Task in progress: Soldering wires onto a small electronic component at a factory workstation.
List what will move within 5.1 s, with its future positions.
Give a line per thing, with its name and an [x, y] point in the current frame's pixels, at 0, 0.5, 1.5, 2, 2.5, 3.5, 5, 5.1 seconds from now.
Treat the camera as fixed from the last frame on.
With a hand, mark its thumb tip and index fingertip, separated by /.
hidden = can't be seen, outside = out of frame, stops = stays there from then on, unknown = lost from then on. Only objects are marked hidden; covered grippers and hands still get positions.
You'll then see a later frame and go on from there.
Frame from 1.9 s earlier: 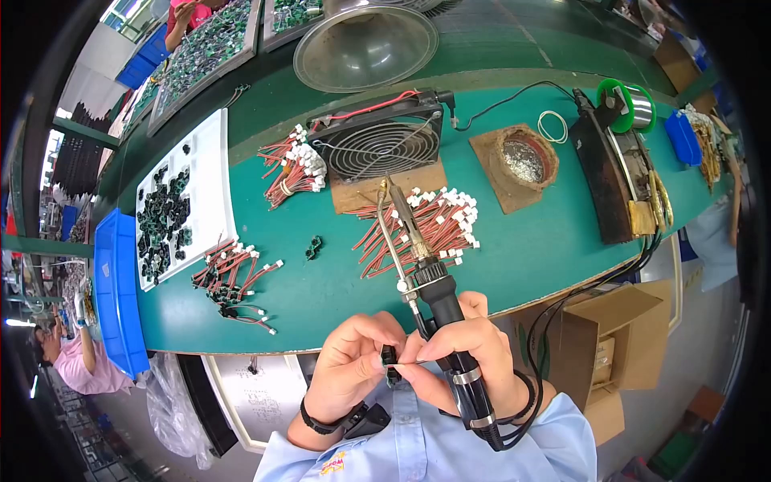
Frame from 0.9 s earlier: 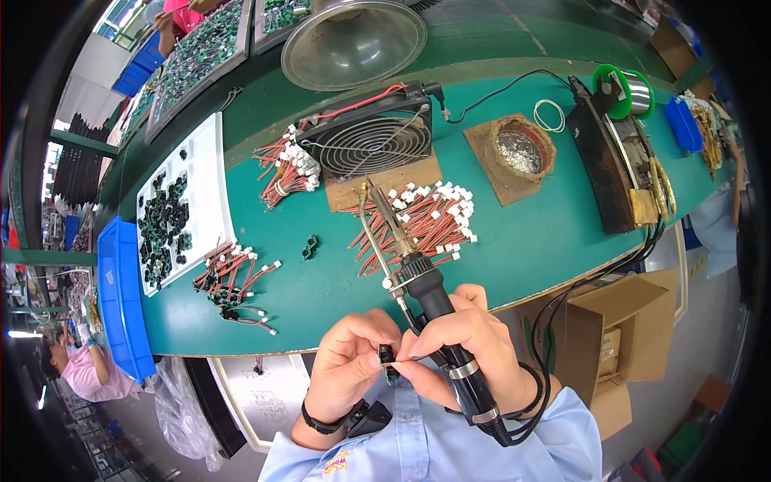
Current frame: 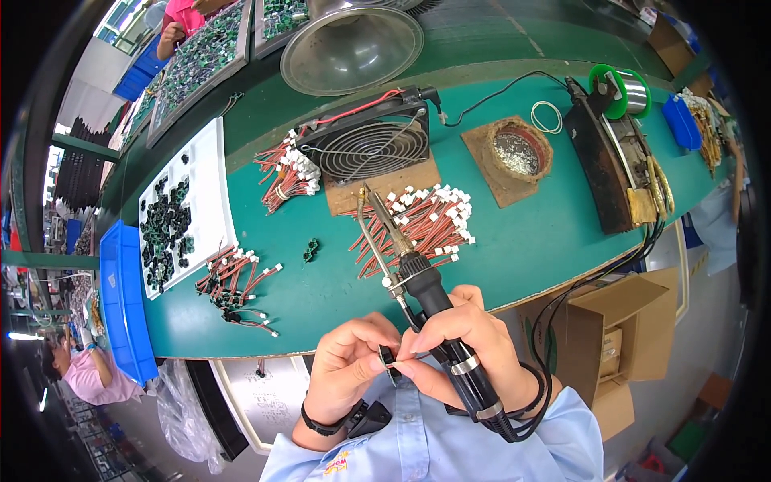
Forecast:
black soldering iron with solder feed tube: [431, 299] [445, 289] [450, 283] [486, 333] [467, 361] [471, 357] [521, 359] [502, 374]
small green circuit board: [389, 363] [394, 355] [399, 342] [374, 310] [371, 309] [377, 311] [388, 332] [390, 336]
red and black wire with white connector: [414, 343] [419, 338] [416, 316] [396, 277] [390, 276] [395, 279] [418, 305] [419, 310]
left hand: [376, 364]/[389, 343] [386, 362]/[378, 347] [391, 350]/[384, 338] [365, 314]/[355, 309] [368, 316]/[357, 311] [376, 320]/[363, 310] [381, 333]/[369, 328] [382, 337]/[371, 331]
right hand: [400, 363]/[421, 344] [414, 354]/[425, 338] [410, 336]/[421, 319] [465, 385]/[493, 327] [457, 394]/[467, 363] [464, 392]/[477, 354] [527, 387]/[538, 342] [509, 417]/[508, 374]

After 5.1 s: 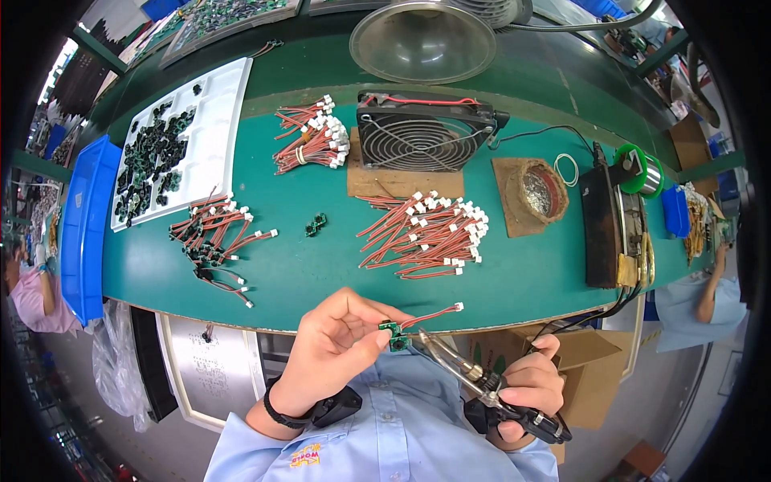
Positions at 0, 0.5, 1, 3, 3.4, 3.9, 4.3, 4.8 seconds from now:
black soldering iron with solder feed tube: [492, 390] [484, 391] [482, 390] [619, 337] [612, 352] [620, 339] [592, 360] [545, 354]
small green circuit board: [395, 335] [398, 341] [398, 341] [365, 349] [353, 356] [347, 350] [361, 345] [389, 328]
red and black wire with white connector: [431, 316] [434, 322] [433, 323] [416, 333] [403, 336] [398, 331] [410, 327] [431, 304]
left hand: [386, 335]/[377, 326] [388, 343]/[384, 329] [390, 344]/[385, 331] [357, 345]/[345, 331] [342, 352]/[334, 336] [336, 348]/[330, 332] [348, 342]/[339, 328] [379, 327]/[371, 317]
right hand: [493, 431]/[498, 392] [488, 429]/[490, 394] [487, 428]/[489, 394] [624, 364]/[623, 351] [610, 355]/[626, 351] [627, 360]/[623, 348] [611, 388]/[604, 369] [568, 386]/[556, 353]

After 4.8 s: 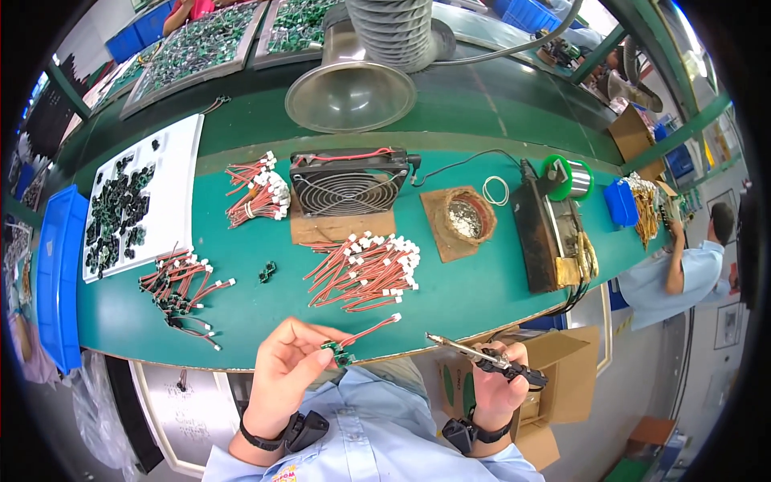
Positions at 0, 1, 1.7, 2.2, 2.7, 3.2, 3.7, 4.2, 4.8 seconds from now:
black soldering iron with solder feed tube: [492, 359] [434, 392] [423, 394] [423, 394] [423, 394] [437, 390] [473, 346] [428, 399] [429, 399]
red and black wire with white connector: [371, 329] [374, 316] [375, 317] [375, 317] [372, 314] [365, 312] [374, 323] stops
left hand: [329, 353]/[321, 346] [339, 343]/[331, 338] [342, 351]/[336, 340] [344, 351]/[338, 340] [344, 350]/[335, 339] [341, 349]/[331, 339] [336, 350]/[330, 344] [341, 352]/[332, 345] [342, 352]/[336, 345]
right hand: [520, 383]/[503, 356] [432, 428]/[449, 397] [417, 427]/[430, 401] [418, 425]/[431, 401] [417, 428]/[430, 402] [432, 419]/[449, 390] [463, 372]/[482, 340] [425, 433]/[432, 408] [426, 431]/[435, 404]

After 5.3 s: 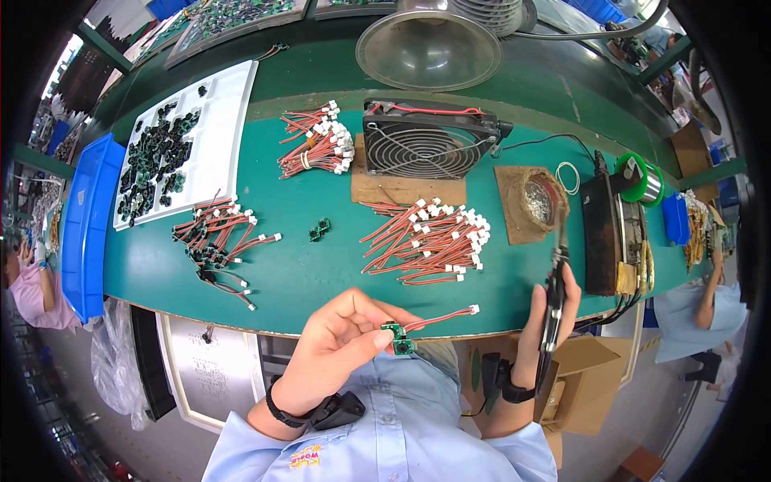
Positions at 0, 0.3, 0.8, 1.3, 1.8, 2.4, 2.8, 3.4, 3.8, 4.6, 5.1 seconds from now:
black soldering iron with solder feed tube: [555, 295] [548, 325] [470, 391] [469, 391] [468, 392] [550, 291] [545, 293] [437, 280] [457, 290] [439, 319] [434, 320]
small green circuit board: [399, 339] [397, 328] [394, 328] [394, 328] [395, 328] [394, 346] [395, 355] [301, 320] [335, 314] [343, 291] [343, 291]
red and black wire with white connector: [442, 318] [435, 305] [433, 304] [434, 303] [434, 303] [443, 326] [447, 335] [337, 290] [364, 295] [378, 288] [378, 288]
red and black wire with white connector: hidden hidden hidden hidden hidden hidden hidden hidden [424, 299] [400, 351] [403, 354]
right hand: [539, 289]/[563, 267] [542, 349]/[564, 316] [463, 431]/[476, 398] [462, 429]/[476, 399] [458, 428]/[473, 400] [536, 283]/[558, 258] [527, 291]/[548, 271] [422, 306]/[415, 284] [429, 309]/[428, 295] [406, 357]/[415, 349] [417, 359]/[417, 349]

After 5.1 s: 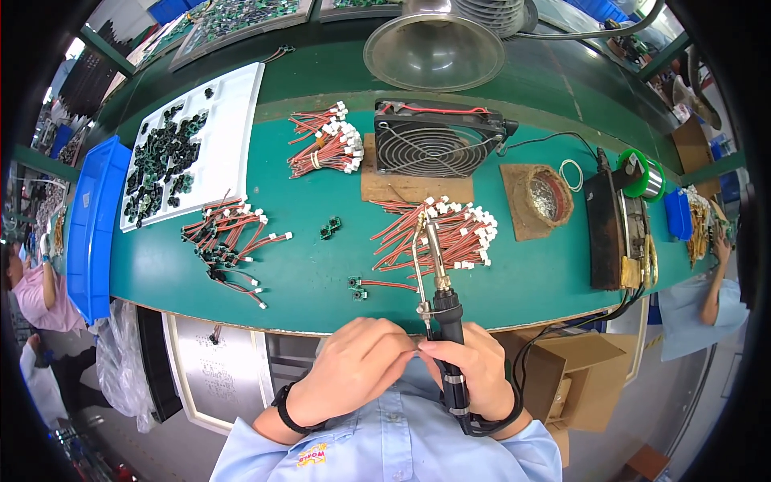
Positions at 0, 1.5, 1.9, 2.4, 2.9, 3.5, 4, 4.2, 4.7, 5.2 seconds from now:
black soldering iron with solder feed tube: [447, 316] [478, 304] [458, 307] [442, 309] [442, 309] [441, 308] [440, 307] [440, 307] [439, 307] [445, 308]
small green circuit board: [358, 288] [401, 341] [391, 344] [381, 350] [382, 349] [383, 350] [383, 351] [382, 351] [384, 353] [400, 355]
red and black wire with white connector: [390, 284] [435, 331] [429, 332] [419, 336] [416, 337] [415, 337] [413, 337] [412, 337] [412, 338] [424, 344]
red and black wire with white connector: [417, 349] [439, 356] [418, 364] [410, 370] [411, 370] [414, 370] [412, 371] [412, 371] [413, 371] [419, 360]
left hand: [404, 356]/[406, 347] [394, 341]/[399, 332] [372, 337]/[396, 332] [369, 343]/[386, 333] [371, 340]/[385, 332] [369, 346]/[382, 332] [367, 346]/[379, 336] [364, 347]/[377, 336] [366, 350]/[379, 336] [382, 353]/[386, 344]
right hand: [430, 354]/[431, 344] [429, 357]/[469, 334] [408, 366]/[443, 343] [396, 375]/[433, 354] [394, 372]/[431, 354] [395, 372]/[433, 352] [395, 373]/[430, 350] [395, 373]/[428, 350] [396, 376]/[426, 351] [412, 372]/[436, 347]

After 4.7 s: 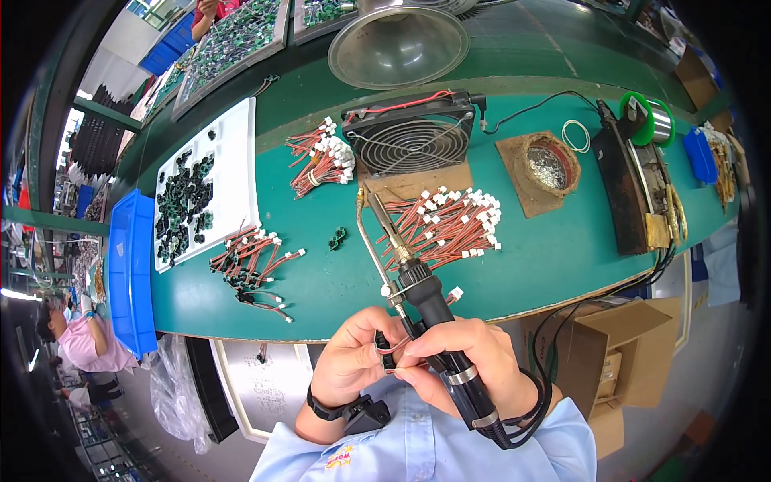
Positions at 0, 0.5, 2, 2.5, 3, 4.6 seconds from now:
black soldering iron with solder feed tube: [430, 301] [441, 301] [474, 361] [478, 359] [479, 361] [487, 375]
small green circuit board: [384, 351] [397, 352] [380, 295] [383, 296] [382, 294] [386, 311]
red and black wire with white connector: [413, 334] [423, 340] [419, 271] [421, 272] [420, 271] [431, 282]
red and black wire with white connector: [410, 366] [419, 355] [388, 266] [389, 267] [389, 266] [394, 273]
left hand: [371, 350]/[388, 335] [385, 352]/[391, 342] [381, 301]/[370, 299] [381, 303]/[371, 301] [383, 303]/[372, 301] [388, 316]/[369, 313]
right hand: [398, 372]/[416, 346] [417, 368]/[431, 341] [469, 391]/[478, 366] [471, 392]/[486, 364] [471, 395]/[488, 367] [484, 416]/[499, 380]

